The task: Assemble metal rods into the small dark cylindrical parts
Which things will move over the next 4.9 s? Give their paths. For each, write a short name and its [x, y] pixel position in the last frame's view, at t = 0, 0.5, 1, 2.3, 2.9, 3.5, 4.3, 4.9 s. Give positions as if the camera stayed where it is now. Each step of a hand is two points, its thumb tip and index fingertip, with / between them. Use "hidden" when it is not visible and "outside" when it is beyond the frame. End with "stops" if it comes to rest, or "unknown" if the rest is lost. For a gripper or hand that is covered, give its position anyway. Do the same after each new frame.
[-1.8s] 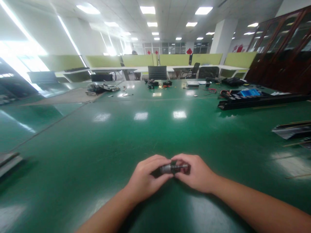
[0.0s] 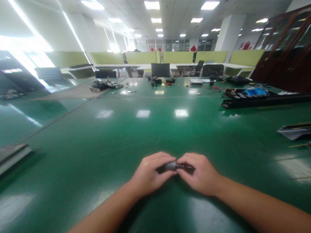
dark cylindrical part with metal shaft: [173, 166] [173, 166] [173, 166] [172, 165] [171, 163] [169, 162] [167, 160] [134, 137]
left hand: [176, 172]/[178, 163] [175, 172]/[177, 162] [175, 173]/[177, 163] [173, 171]/[174, 161] [171, 169]/[173, 159] [171, 168]/[172, 158] [167, 165]/[168, 156] [139, 140]/[136, 133]
right hand: [180, 170]/[177, 169] [179, 170]/[177, 169] [180, 171]/[178, 170] [180, 169]/[179, 167] [181, 167]/[180, 166] [180, 166]/[180, 165] [181, 164]/[182, 164] [183, 153]/[183, 160]

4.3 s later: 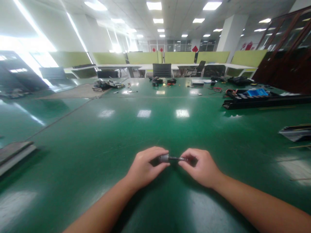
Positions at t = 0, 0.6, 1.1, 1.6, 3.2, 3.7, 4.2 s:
dark cylindrical part with metal shaft: [167, 159] [135, 136] [108, 150] [44, 182] hidden hidden [116, 143]
left hand: [168, 164]/[169, 155] [140, 138]/[137, 132] unknown
right hand: [181, 163]/[182, 163] [183, 152]/[183, 159] [183, 151]/[181, 161] [176, 174]/[176, 172] [178, 179]/[172, 175] [178, 179]/[171, 174] [176, 172]/[172, 165]

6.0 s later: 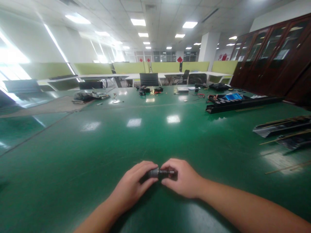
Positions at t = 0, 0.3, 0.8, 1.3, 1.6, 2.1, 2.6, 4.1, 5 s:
right hand: [164, 183]/[161, 174] [164, 182]/[163, 178] [163, 180]/[163, 179] [163, 178]/[163, 178] [164, 178]/[163, 178] [163, 179]/[163, 178] [164, 178]/[164, 178] [166, 173]/[167, 175] [168, 172]/[168, 174]

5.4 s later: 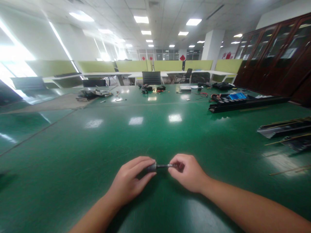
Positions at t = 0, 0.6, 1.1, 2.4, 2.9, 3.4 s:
dark cylindrical part with metal shaft: [154, 168] [153, 167] [152, 166] hidden hidden outside
right hand: [171, 170]/[170, 171] [172, 169]/[171, 171] [172, 168]/[171, 170] [169, 171]/[176, 177] [167, 173]/[174, 178] [159, 193]/[157, 188]

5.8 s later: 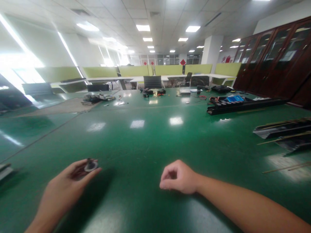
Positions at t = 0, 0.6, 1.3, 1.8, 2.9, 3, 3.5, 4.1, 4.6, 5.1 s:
dark cylindrical part with metal shaft: [90, 166] [157, 153] [159, 160] [159, 160] [156, 161] [156, 163] stops
left hand: [101, 165]/[94, 162] [160, 162]/[161, 152] [164, 168]/[164, 160] [164, 168]/[164, 160] [163, 170]/[162, 160] [162, 172]/[162, 162] [161, 174]/[161, 164] [161, 174]/[161, 164] stops
right hand: [160, 189]/[164, 186] [173, 167]/[171, 154] [171, 167]/[167, 159] [169, 165]/[166, 164] [167, 166]/[164, 165] [166, 168]/[164, 168] [165, 170]/[165, 170] stops

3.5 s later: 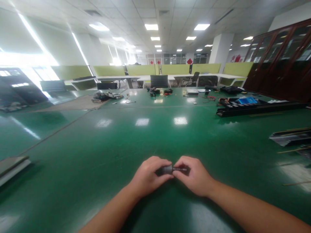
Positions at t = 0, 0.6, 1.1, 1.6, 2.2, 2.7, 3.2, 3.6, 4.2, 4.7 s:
dark cylindrical part with metal shaft: [170, 170] [169, 170] [169, 169] [169, 168] [169, 167] [168, 166] [166, 165] [165, 163] stops
left hand: [171, 177]/[171, 166] [171, 176]/[171, 165] [170, 176]/[171, 165] [170, 173]/[171, 163] [170, 172]/[170, 163] [169, 171]/[170, 162] [168, 170]/[169, 161] [167, 169]/[168, 160] [166, 167]/[167, 158] [167, 167]/[166, 158]
right hand: [175, 173]/[175, 173] [176, 172]/[177, 172] [177, 173]/[178, 173] [176, 171]/[177, 171] [177, 171]/[178, 172] [177, 169]/[178, 170] [178, 168]/[178, 169] [178, 168]/[179, 169] [179, 167]/[179, 167] [180, 166]/[180, 166]

